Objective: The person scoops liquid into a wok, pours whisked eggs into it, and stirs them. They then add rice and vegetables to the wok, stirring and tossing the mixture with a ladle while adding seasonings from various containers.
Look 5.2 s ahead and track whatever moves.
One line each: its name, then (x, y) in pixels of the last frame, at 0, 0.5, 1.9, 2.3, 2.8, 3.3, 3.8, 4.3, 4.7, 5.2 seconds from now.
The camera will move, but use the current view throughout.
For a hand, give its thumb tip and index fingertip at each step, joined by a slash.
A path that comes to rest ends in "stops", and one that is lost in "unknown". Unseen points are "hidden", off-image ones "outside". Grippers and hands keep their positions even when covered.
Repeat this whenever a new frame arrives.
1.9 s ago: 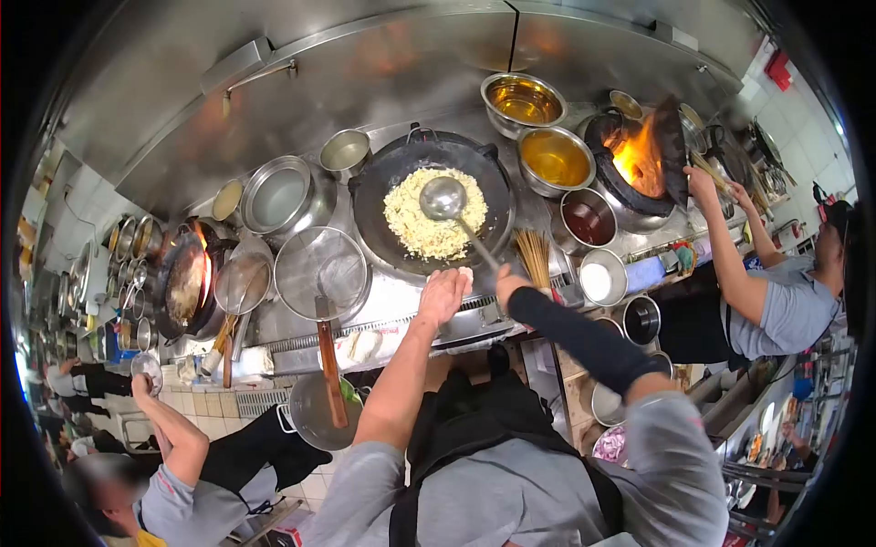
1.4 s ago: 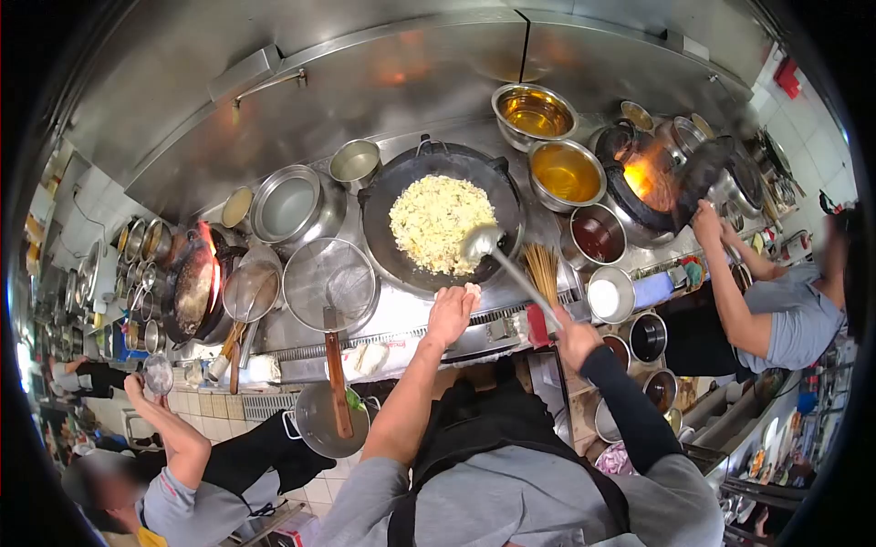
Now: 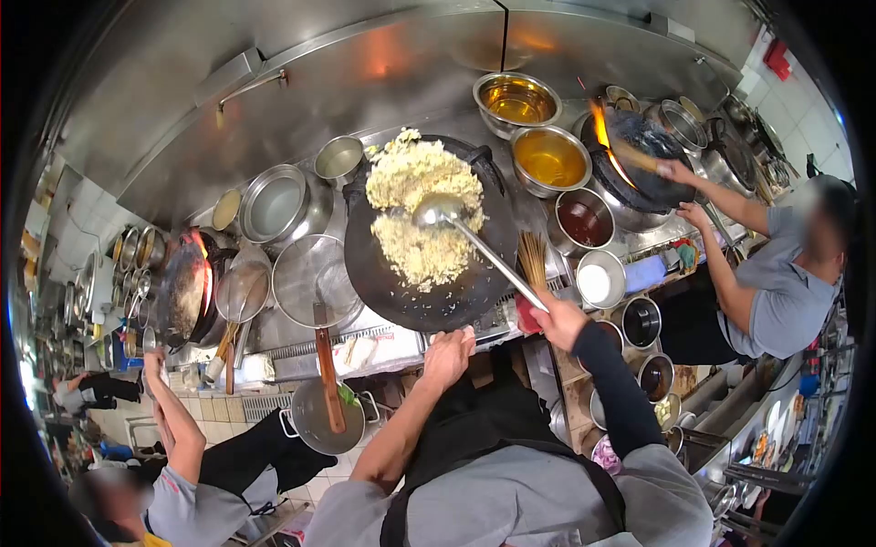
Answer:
black wok: (431, 235) (425, 207) (423, 220) (424, 208) (425, 214) (430, 230) (426, 217) (425, 206) stops
long steel ladle: (479, 243) (448, 223) (514, 272) (436, 245) (441, 256) (470, 245) (472, 246) (441, 228) (441, 190) (520, 242)
pink cloth: (465, 335) (455, 283) (453, 291) (451, 284) (452, 285) (468, 319) (454, 286) (452, 281) (441, 289) (441, 289)
left hand: (471, 335)/(461, 339) (461, 285)/(453, 292) (458, 299)/(447, 302) (457, 287)/(446, 290) (460, 289)/(447, 293) (474, 327)/(460, 326) (461, 291)/(447, 295) (454, 293)/(446, 282) (445, 336)/(438, 324) (429, 339)/(424, 331)
right hand: (540, 310)/(536, 287) (485, 281)/(484, 253) (588, 318)/(573, 283) (485, 298)/(481, 265) (488, 305)/(484, 277) (526, 304)/(524, 285) (531, 321)/(528, 295) (476, 288)/(472, 274) (457, 239)/(456, 234) (579, 284)/(569, 262)

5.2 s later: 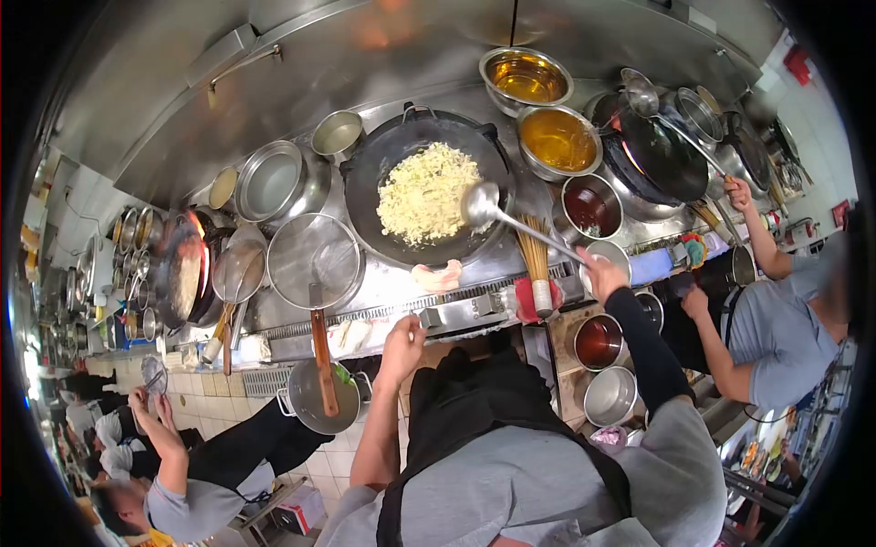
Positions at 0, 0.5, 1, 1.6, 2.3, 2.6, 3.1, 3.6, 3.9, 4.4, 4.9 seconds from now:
black wok: (427, 190) (425, 193) (417, 241) (419, 208) (423, 189) (425, 204) (430, 218) (426, 192) (426, 191) (425, 191) (422, 243)
long steel ladle: (523, 228) (479, 244) (452, 285) (500, 269) (464, 197) (447, 254) (474, 223) (464, 202) (476, 227) (485, 208) (472, 280)
pink cloth: (437, 276) (452, 273) (450, 294) (452, 286) (453, 268) (455, 276) (466, 314) (454, 271) (453, 268) (453, 268) (444, 283)
egg fried rice: (428, 194) (426, 204) (410, 241) (418, 212) (422, 196) (422, 207) (422, 181) (421, 190) (419, 194) (427, 192) (423, 242)
left hand: (423, 329)/(418, 320) (454, 271)/(447, 275) (452, 295)/(442, 298) (456, 291)/(445, 294) (461, 271)/(449, 274) (459, 277)/(447, 285) (471, 316)/(459, 319) (459, 271)/(447, 276) (458, 271)/(447, 275) (458, 272)/(447, 276) (453, 288)/(439, 295)
right hand: (582, 276)/(573, 253) (511, 295)/(510, 270) (534, 357)/(522, 333) (570, 326)/(558, 295) (494, 255)/(497, 232) (506, 312)/(499, 288) (524, 294)/(524, 271) (494, 264)/(499, 245) (514, 272)/(512, 250) (516, 263)/(519, 246) (563, 339)/(546, 330)

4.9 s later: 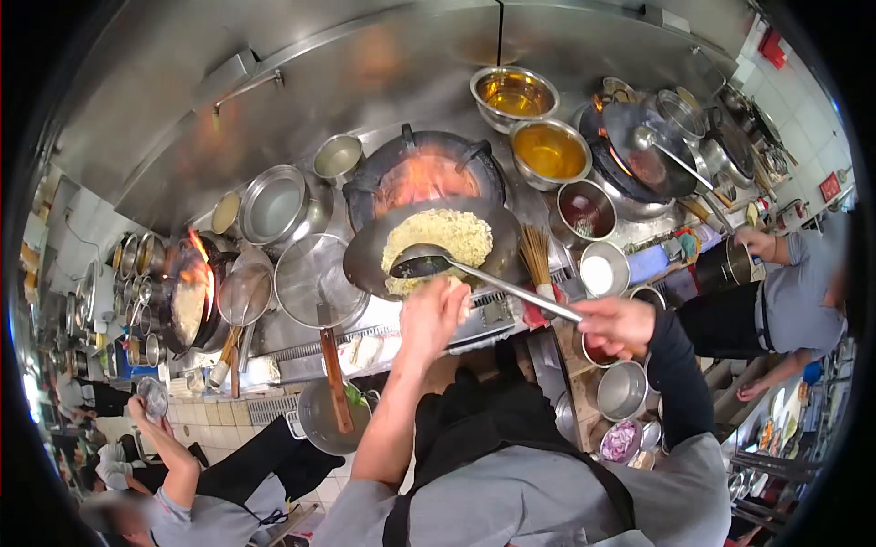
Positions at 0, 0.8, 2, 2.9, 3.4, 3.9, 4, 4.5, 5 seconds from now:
black wok: (433, 249) (426, 204) (435, 229) (433, 205) (432, 200) (431, 208) (431, 224) (436, 236) (427, 209)
long steel ladle: (483, 278) (473, 213) (480, 233) (497, 271) (438, 241) (435, 247) (447, 261) (474, 236) (469, 217)
pink cloth: (456, 286) (459, 280) (475, 327) (439, 289) (452, 276) (453, 281) (457, 290) (476, 333) (459, 277)
egg fried rice: (437, 243) (426, 207) (426, 200) (432, 209) (430, 202) (431, 206) (432, 220) (427, 205) (425, 208)
left hand: (466, 287)/(452, 296) (463, 281)/(454, 286) (479, 329)/(470, 327) (405, 372)/(398, 368) (454, 281)/(447, 278) (460, 285)/(451, 290) (463, 291)/(453, 301) (480, 333)/(472, 335) (459, 290)/(455, 279)
right hand: (574, 324)/(557, 319) (510, 270)/(510, 247) (543, 297)/(539, 275) (561, 315)/(554, 291) (488, 289)/(487, 270) (482, 290)/(478, 272) (508, 316)/(500, 297) (528, 303)/(527, 273) (501, 276)/(500, 247)

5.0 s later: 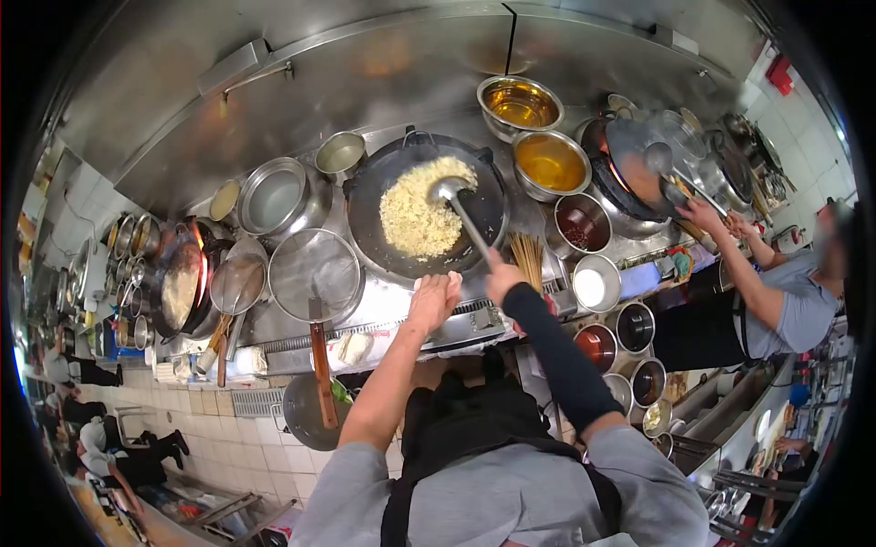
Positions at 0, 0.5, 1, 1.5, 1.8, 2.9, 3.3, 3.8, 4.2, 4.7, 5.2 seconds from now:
long steel ladle: (467, 222) (463, 243) (459, 244) (459, 244) (459, 244) (436, 222) (514, 252) (455, 263) (474, 244) (498, 227) (457, 222)
pink cloth: (453, 280) (446, 285) (449, 344) (459, 321) (459, 324) stops
white cloth: (352, 347) (352, 347) (352, 347) (352, 347) (352, 347) (370, 336) (409, 313) (427, 288) (437, 318) (421, 284) (422, 285)
egg fried rice: (424, 209) (418, 205) (418, 205) (418, 205) (418, 205) (423, 208) (425, 201) (437, 207) (435, 209) (442, 210) (429, 207)
left hand: (452, 293)/(449, 282) (434, 288)/(436, 280) (435, 318)/(442, 321) (442, 335)/(444, 325) (461, 347)/(465, 332) (362, 325)/(381, 325) (397, 293)/(415, 302) (438, 282)/(441, 284) (446, 311)/(451, 313) (432, 277)/(434, 281) (435, 275)/(435, 280)
right hand: (495, 282)/(495, 254) (497, 310)/(501, 281) (452, 331)/(445, 293) (472, 324)/(472, 319) (500, 311)/(503, 297) (470, 276)/(469, 255) (573, 296)/(562, 274) (512, 339)/(508, 310) (521, 306)/(518, 288) (532, 286)/(530, 266) (487, 279)/(489, 257)

